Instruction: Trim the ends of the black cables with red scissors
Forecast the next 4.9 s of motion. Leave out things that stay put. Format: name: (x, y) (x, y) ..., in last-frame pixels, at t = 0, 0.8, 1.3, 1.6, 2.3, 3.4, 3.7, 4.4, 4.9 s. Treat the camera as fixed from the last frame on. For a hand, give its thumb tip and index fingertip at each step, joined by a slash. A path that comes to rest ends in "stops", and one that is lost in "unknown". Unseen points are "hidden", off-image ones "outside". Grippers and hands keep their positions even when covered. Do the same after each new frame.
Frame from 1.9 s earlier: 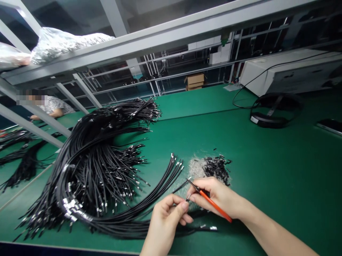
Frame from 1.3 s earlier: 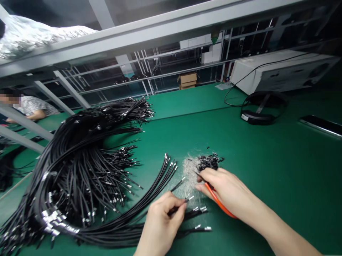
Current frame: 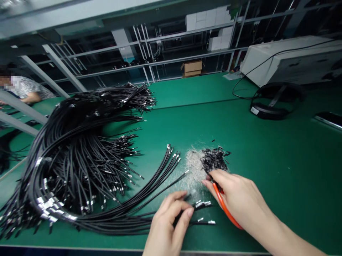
red-handled scissors: (221, 199) (202, 177) (209, 194) (203, 197) (208, 194) (217, 196) (215, 215) (206, 209) (211, 202)
black cable: (178, 178) (175, 173) (179, 183) (181, 184) (183, 185) (184, 202) (182, 195) (182, 194) (186, 193)
left hand: (189, 212)/(194, 214) (178, 178)/(182, 170) (184, 180)/(187, 187) (185, 182)/(188, 190) (187, 182)/(189, 187) (189, 202)/(188, 210) (187, 195)/(187, 204) (189, 191)/(188, 198) (187, 198)/(192, 195)
right hand: (208, 178)/(212, 185) (185, 164)/(187, 171) (194, 185)/(203, 180) (194, 185)/(199, 184) (200, 182)/(205, 186) (193, 192)/(194, 197) (199, 198)/(207, 200) (208, 193)/(204, 200) (191, 182)/(192, 189)

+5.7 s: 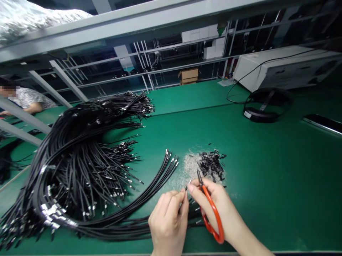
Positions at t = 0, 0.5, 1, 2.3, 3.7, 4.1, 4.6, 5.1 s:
red-handled scissors: (208, 204) (206, 204) (203, 210) (201, 188) (205, 206) (202, 203) (204, 201) (209, 193)
black cable: hidden hidden hidden (176, 178) (180, 192) (181, 191) (183, 187) (182, 188)
left hand: (184, 200)/(188, 197) (187, 199)/(189, 198) (186, 196)/(187, 200) (175, 178)/(176, 181) (185, 187)/(186, 196) (186, 187)/(188, 197) (187, 184)/(189, 192) (188, 189)/(188, 193)
right hand: (190, 186)/(190, 191) (192, 189)/(193, 195) (199, 193)/(199, 199) (188, 176)/(186, 176) (196, 194)/(201, 193) (196, 192)/(199, 194) (198, 189)/(200, 190) (187, 183)/(190, 188)

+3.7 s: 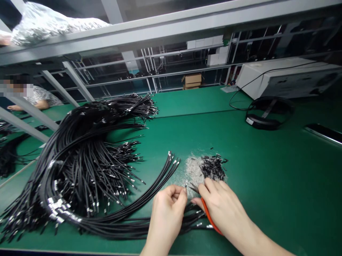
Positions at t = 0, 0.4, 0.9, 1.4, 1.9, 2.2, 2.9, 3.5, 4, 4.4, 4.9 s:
red-handled scissors: (206, 208) (203, 206) (205, 204) (210, 195) (217, 198) (225, 192) (198, 202) (204, 203) (204, 202) (211, 195) (210, 197)
black cable: (182, 193) (183, 192) (185, 189) (185, 188) (187, 200) (186, 196) (184, 193) (183, 189) (183, 189) (184, 188) (183, 195)
left hand: (187, 188)/(188, 198) (188, 188)/(189, 198) (189, 186)/(190, 193) (190, 190)/(190, 194) (193, 201)/(194, 207) (188, 198)/(191, 201) (188, 193)/(190, 192) (187, 188)/(189, 191) (187, 187)/(190, 190) (185, 190)/(188, 190) (187, 194)/(188, 205)
right hand: (197, 196)/(202, 195) (197, 194)/(200, 196) (199, 192)/(201, 193) (190, 184)/(192, 189) (196, 198)/(197, 201) (203, 179)/(203, 185) (194, 183)/(195, 193) (198, 191)/(201, 192) (200, 189)/(201, 192) (191, 184)/(191, 186) (191, 192)/(193, 196)

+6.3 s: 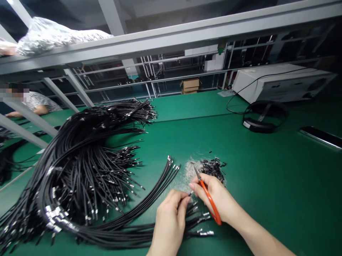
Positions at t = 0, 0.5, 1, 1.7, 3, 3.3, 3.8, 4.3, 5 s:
red-handled scissors: (207, 194) (207, 187) (193, 209) (203, 207) (206, 191) (204, 191) (205, 191) (207, 197) (204, 203)
black cable: (186, 197) (182, 197) (181, 198) (182, 195) (182, 188) (181, 187) (182, 187) (182, 188) (183, 190)
left hand: (187, 199)/(191, 202) (183, 197)/(187, 202) (185, 198)/(188, 200) (188, 191)/(189, 196) (183, 189)/(182, 184) (182, 189)/(185, 189) (183, 191)/(185, 186) (186, 187)/(187, 191) (188, 188)/(188, 193)
right hand: (191, 184)/(193, 190) (198, 173)/(201, 176) (190, 188)/(191, 197) (196, 196)/(199, 198) (188, 183)/(193, 187) (188, 181)/(190, 185) (189, 183)/(191, 185) (192, 188)/(195, 187) (197, 194)/(200, 193)

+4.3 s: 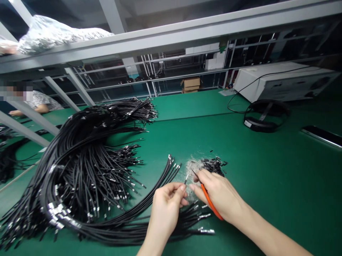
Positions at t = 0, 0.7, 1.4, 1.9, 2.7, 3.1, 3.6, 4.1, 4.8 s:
red-handled scissors: (207, 196) (204, 202) (211, 194) (209, 201) (212, 195) (206, 206) (220, 197) (207, 195) (208, 190)
black cable: (183, 186) (183, 188) (185, 188) (184, 190) (185, 189) (185, 191) (197, 244) (197, 241) (197, 241)
black cable: hidden hidden hidden hidden hidden hidden hidden (172, 168) (185, 190)
left hand: (187, 185)/(188, 189) (189, 186)/(189, 191) (190, 190)/(189, 191) (188, 192)/(188, 194) (189, 191)/(189, 193) (190, 190)/(189, 197) (206, 231)/(204, 219) (175, 169)/(176, 171) (185, 190)/(189, 193)
right hand: (193, 187)/(196, 186) (197, 192)/(201, 191) (194, 180)/(196, 186) (188, 188)/(186, 189) (196, 184)/(196, 190) (196, 197)/(199, 194) (205, 181)/(209, 184) (196, 179)/(195, 182) (194, 177)/(198, 184)

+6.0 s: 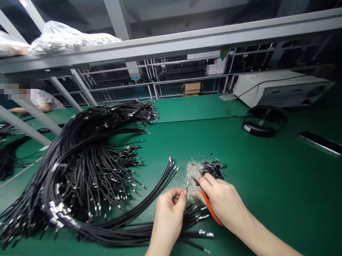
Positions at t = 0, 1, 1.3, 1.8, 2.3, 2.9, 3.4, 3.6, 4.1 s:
red-handled scissors: (207, 201) (205, 203) (211, 197) (211, 200) (214, 196) (204, 205) (212, 210) (209, 214) (206, 207)
black cable: (184, 191) (185, 189) (185, 189) (186, 192) (189, 200) (189, 192) (185, 192) stops
left hand: (187, 189)/(189, 197) (190, 185)/(191, 190) (192, 187)/(191, 190) (192, 193)/(192, 198) (193, 200)/(195, 207) (190, 196)/(193, 197) (188, 192)/(191, 196) stops
right hand: (195, 191)/(199, 189) (199, 189)/(201, 191) (199, 184)/(203, 189) (192, 187)/(191, 192) (195, 186)/(198, 192) (194, 185)/(195, 193) (200, 199)/(203, 195) (200, 205)/(203, 199) (202, 194)/(203, 195)

